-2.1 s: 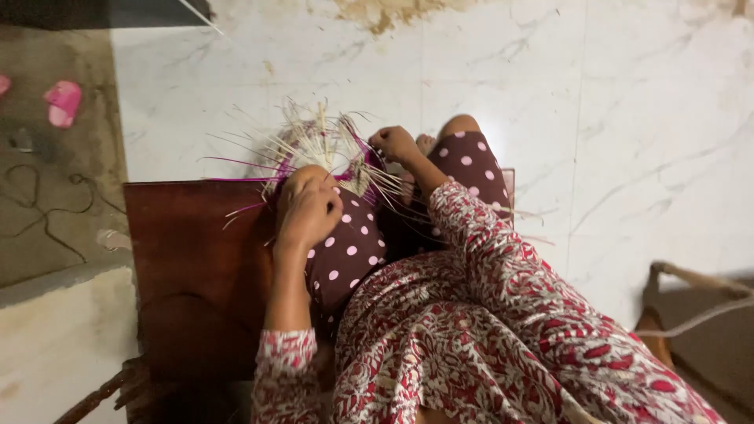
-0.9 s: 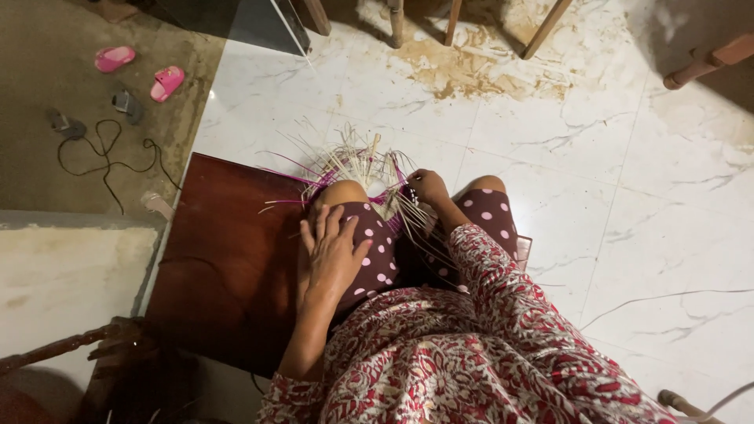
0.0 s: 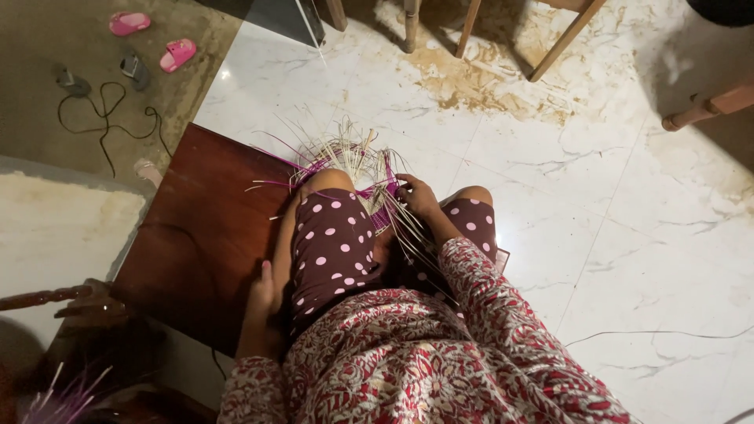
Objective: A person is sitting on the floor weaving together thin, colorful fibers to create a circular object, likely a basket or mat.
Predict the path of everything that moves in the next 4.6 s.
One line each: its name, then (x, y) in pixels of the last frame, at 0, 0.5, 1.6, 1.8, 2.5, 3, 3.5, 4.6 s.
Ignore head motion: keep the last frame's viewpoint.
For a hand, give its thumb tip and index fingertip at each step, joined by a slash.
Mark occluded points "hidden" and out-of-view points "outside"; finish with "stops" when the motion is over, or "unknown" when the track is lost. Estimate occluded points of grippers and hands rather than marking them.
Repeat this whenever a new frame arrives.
left hand: (267, 257)/(270, 276) (277, 269)/(275, 287) (272, 271)/(279, 283) (274, 271)/(282, 282) (277, 275)/(283, 289) (274, 278)/(280, 287) (276, 261)/(278, 263) (369, 179)/(367, 176)

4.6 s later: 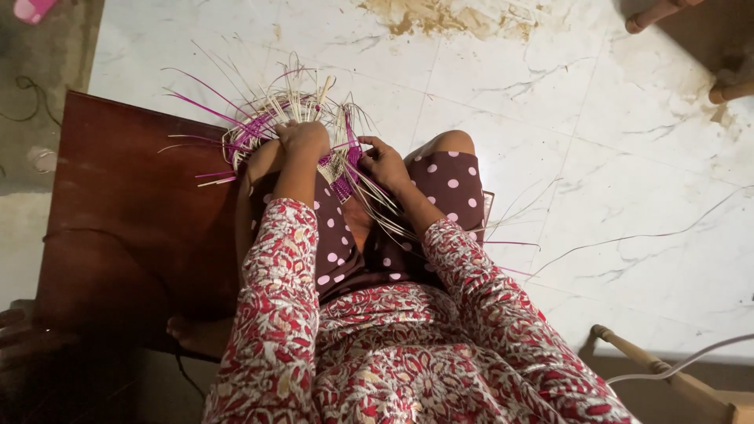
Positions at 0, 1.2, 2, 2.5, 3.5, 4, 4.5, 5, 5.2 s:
purple and cream woven basket: (295, 144) (307, 153) (308, 144) (308, 143) (303, 141) (305, 138) stops
left hand: (319, 144)/(316, 139) (294, 134)/(296, 136) (228, 200)/(230, 201) (269, 145)/(271, 157) (349, 142)/(344, 143) (339, 146)/(335, 149) (331, 134)/(326, 138) (332, 137)/(325, 146) (329, 144)/(328, 148)
right hand: (360, 161)/(356, 140) (364, 162)/(361, 144) (365, 164)/(362, 145) (364, 164)/(360, 145) (366, 165)/(361, 145) (367, 163)/(361, 145) (368, 158)/(365, 143) (318, 136)/(322, 138) (308, 139)/(320, 146)

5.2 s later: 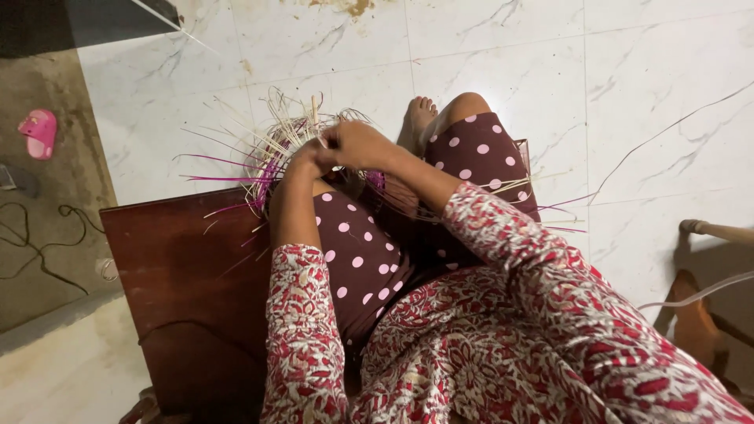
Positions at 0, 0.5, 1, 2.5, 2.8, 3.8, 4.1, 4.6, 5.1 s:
right hand: (314, 163)/(328, 164) (329, 137)/(336, 145) (338, 146)/(345, 145) (334, 176)/(348, 167) (347, 173)/(361, 167) (352, 158)/(351, 137) (353, 151)/(364, 151) (345, 155)/(358, 153) (350, 172)/(360, 163)

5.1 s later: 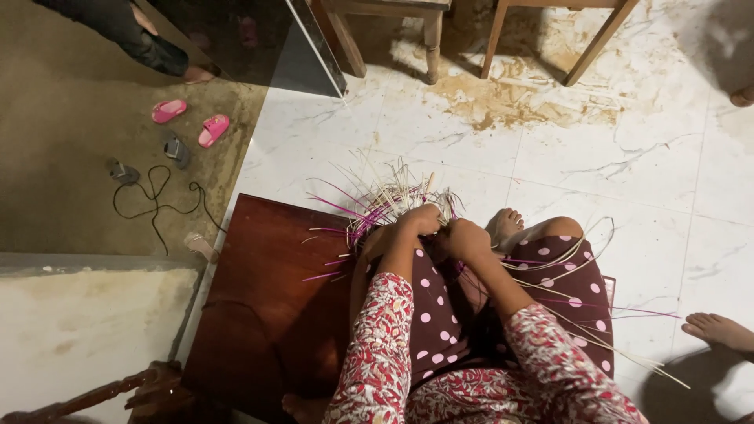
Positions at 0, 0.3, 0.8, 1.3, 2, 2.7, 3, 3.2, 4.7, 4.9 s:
right hand: (438, 240)/(448, 237) (451, 237)/(453, 231) (448, 229)/(452, 235) (446, 224)/(456, 225) (450, 230)/(456, 236) (440, 229)/(447, 236) (442, 240)/(450, 238) (443, 236)/(450, 242) (452, 224)/(455, 226) (449, 219)/(455, 215)

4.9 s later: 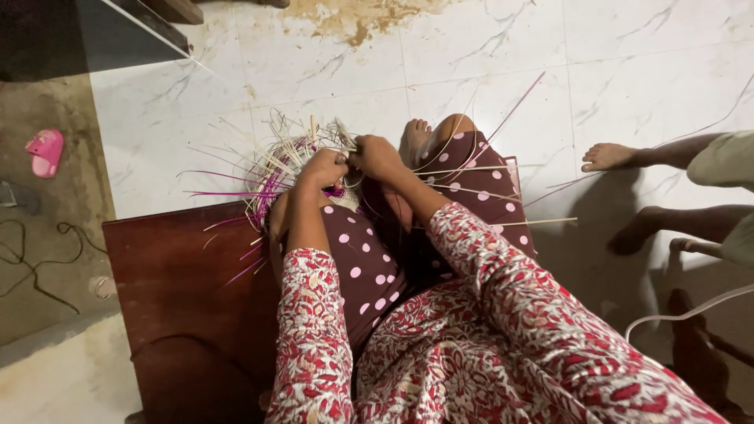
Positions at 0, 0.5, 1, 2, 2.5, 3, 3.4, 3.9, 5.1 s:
right hand: (350, 159)/(355, 151) (356, 180)/(362, 179) (340, 162)/(348, 163) (354, 178)/(359, 174) (362, 171)/(365, 173) (365, 173)/(367, 173) (361, 170)/(362, 167) (363, 162)/(370, 163) (348, 168)/(361, 170)

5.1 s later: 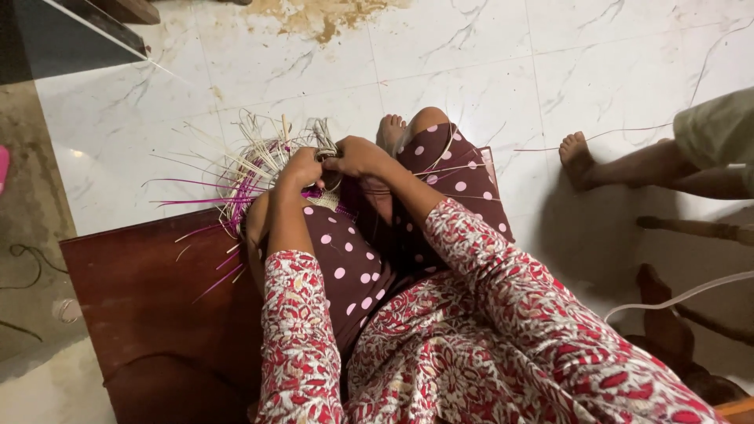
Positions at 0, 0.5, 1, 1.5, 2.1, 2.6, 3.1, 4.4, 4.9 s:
left hand: (330, 164)/(327, 170) (336, 164)/(330, 171) (319, 173)/(322, 172) (320, 169)/(326, 171) (336, 167)/(329, 172) (330, 166)/(328, 176) (329, 164)/(326, 174) (315, 151)/(317, 147) (318, 144)/(312, 144)
right hand: (323, 165)/(336, 166) (342, 170)/(350, 172) (324, 157)/(330, 156) (331, 174)/(335, 170) (336, 156)/(344, 160) (330, 150)/(335, 147) (327, 151)/(332, 147) (326, 140)/(333, 136) (328, 183)/(331, 181)

